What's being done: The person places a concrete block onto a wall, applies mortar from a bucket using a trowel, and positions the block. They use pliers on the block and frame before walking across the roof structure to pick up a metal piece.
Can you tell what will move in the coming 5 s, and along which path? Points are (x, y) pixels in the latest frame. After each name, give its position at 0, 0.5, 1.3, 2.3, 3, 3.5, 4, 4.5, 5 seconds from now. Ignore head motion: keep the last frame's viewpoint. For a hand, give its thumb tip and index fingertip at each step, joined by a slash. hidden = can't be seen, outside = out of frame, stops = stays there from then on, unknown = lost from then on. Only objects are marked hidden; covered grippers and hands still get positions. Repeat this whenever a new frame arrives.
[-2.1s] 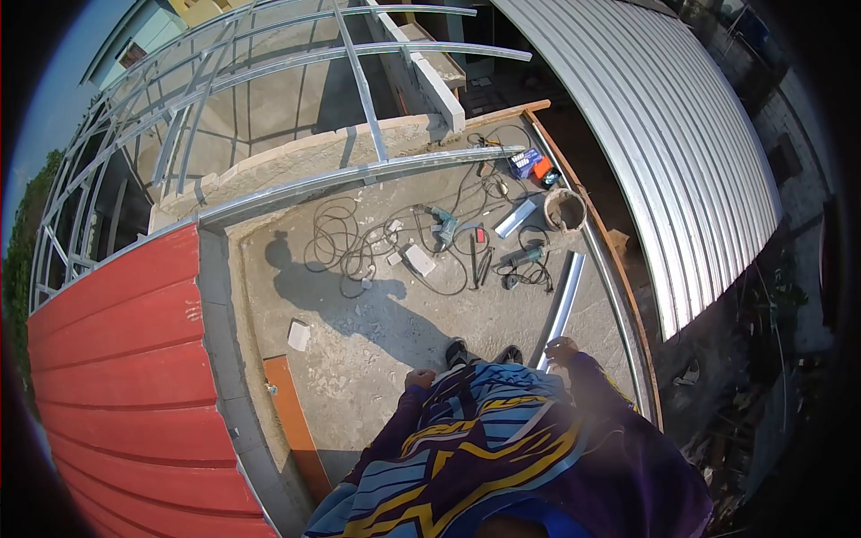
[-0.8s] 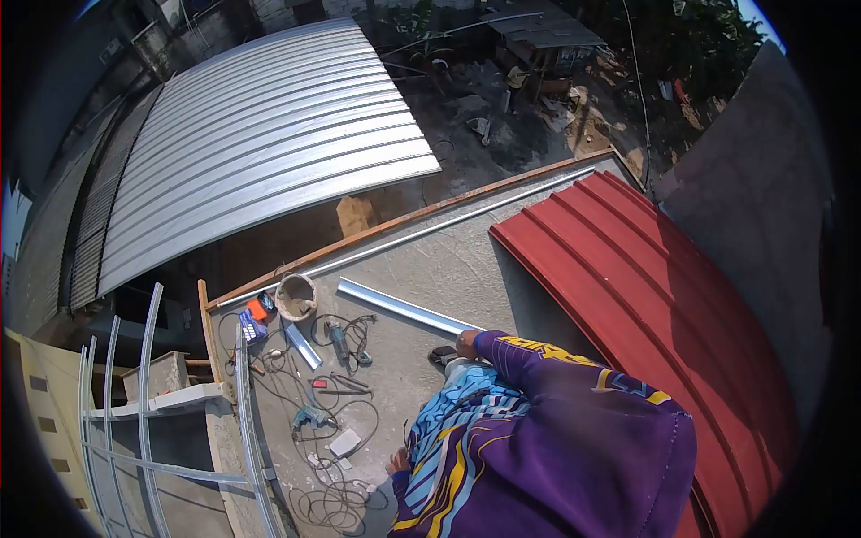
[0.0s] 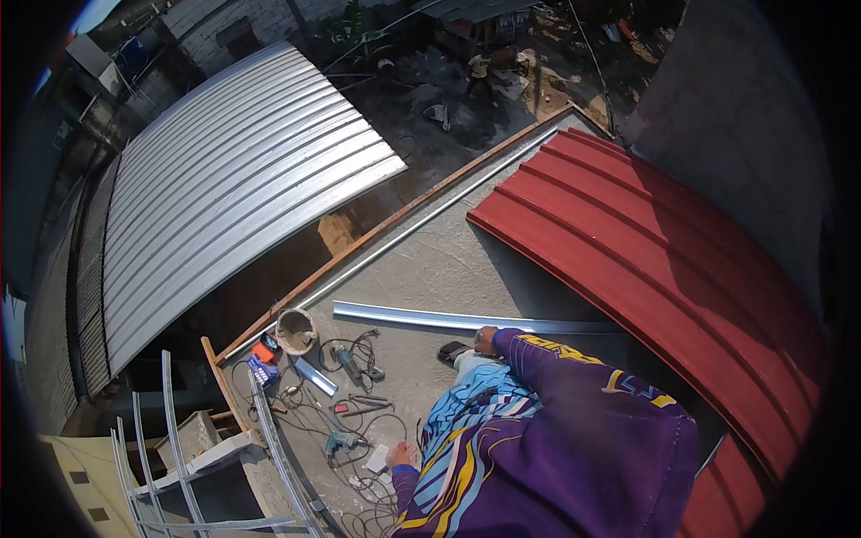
left hand: (401, 442)/(402, 440) (411, 446)/(415, 448) (407, 444)/(412, 442) (415, 446)/(416, 445) (413, 444)/(420, 444) (415, 443)/(422, 449) (415, 443)/(423, 446) (419, 441)/(422, 442) (434, 440)/(436, 442)
right hand: (476, 351)/(478, 347) (474, 350)/(475, 345) (472, 348)/(471, 344) (471, 349)/(470, 344) (464, 346)/(468, 343) (466, 348)/(466, 341) (469, 349)/(470, 345) (471, 344)/(473, 343) (467, 333)/(465, 332)

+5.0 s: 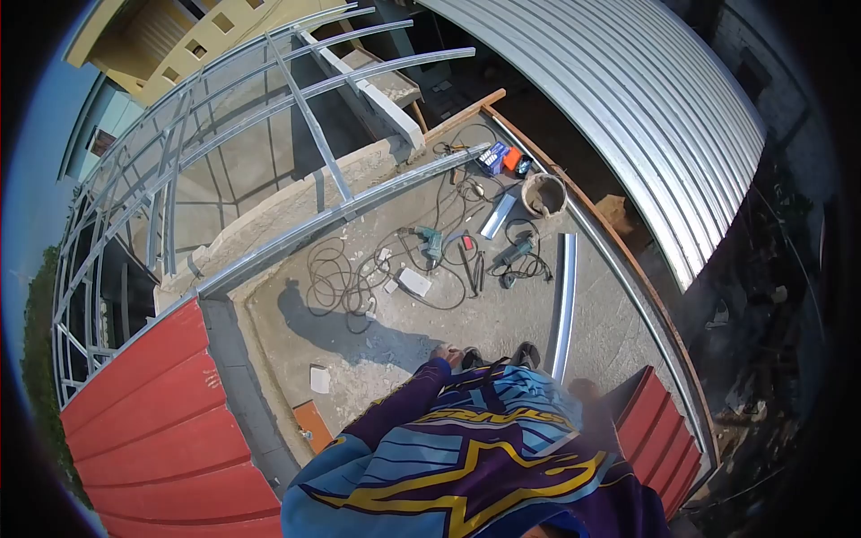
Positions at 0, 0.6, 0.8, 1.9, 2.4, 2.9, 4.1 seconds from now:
left hand: (462, 353)/(457, 353) (456, 372)/(453, 373) (454, 373)/(450, 375) (455, 371)/(453, 373) (455, 373)/(452, 374) (454, 374)/(450, 375) (460, 322)/(463, 313)
right hand: (571, 384)/(570, 381) (566, 366)/(566, 365) (569, 355)/(564, 355) (572, 370)/(574, 361) (566, 366)/(566, 361) (569, 365)/(569, 360) (555, 418)/(555, 418)

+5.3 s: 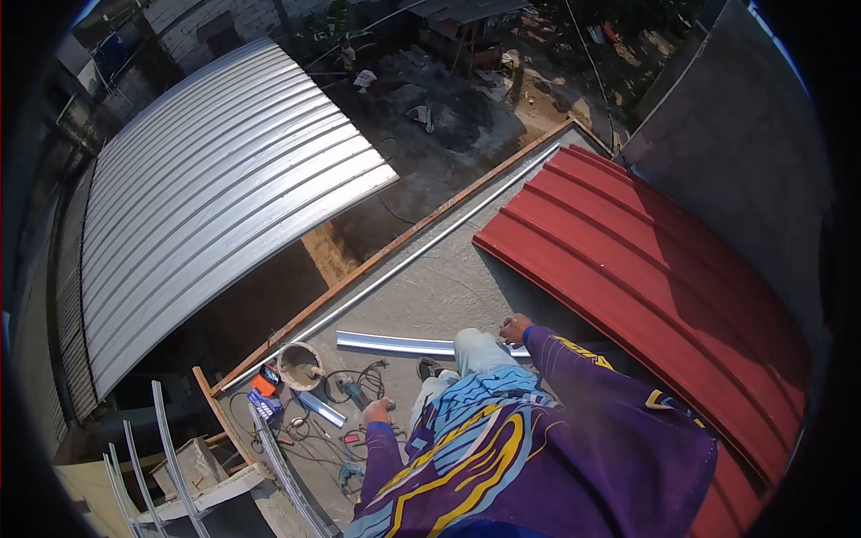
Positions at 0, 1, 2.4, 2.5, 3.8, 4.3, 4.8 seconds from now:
left hand: (387, 400)/(388, 402) (402, 383)/(403, 384) (417, 362)/(419, 364) (417, 361)/(419, 364) (461, 402)/(463, 404) (399, 368)/(398, 364) (418, 346)/(413, 344)
right hand: (500, 332)/(500, 331) (491, 259)/(490, 258) (477, 264)/(473, 265) (477, 263)/(474, 262) (463, 264)/(462, 264) (509, 274)/(511, 275) (508, 278)/(510, 280)

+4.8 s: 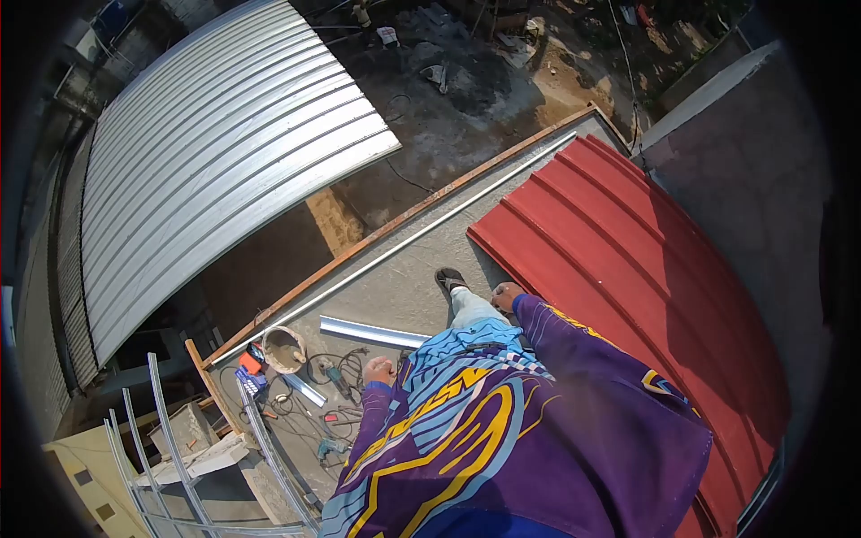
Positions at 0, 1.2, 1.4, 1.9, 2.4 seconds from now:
right hand: (491, 300)/(494, 301) (475, 289)/(478, 288) (473, 288)/(476, 287) (472, 287)/(476, 288) (471, 281)/(471, 281)

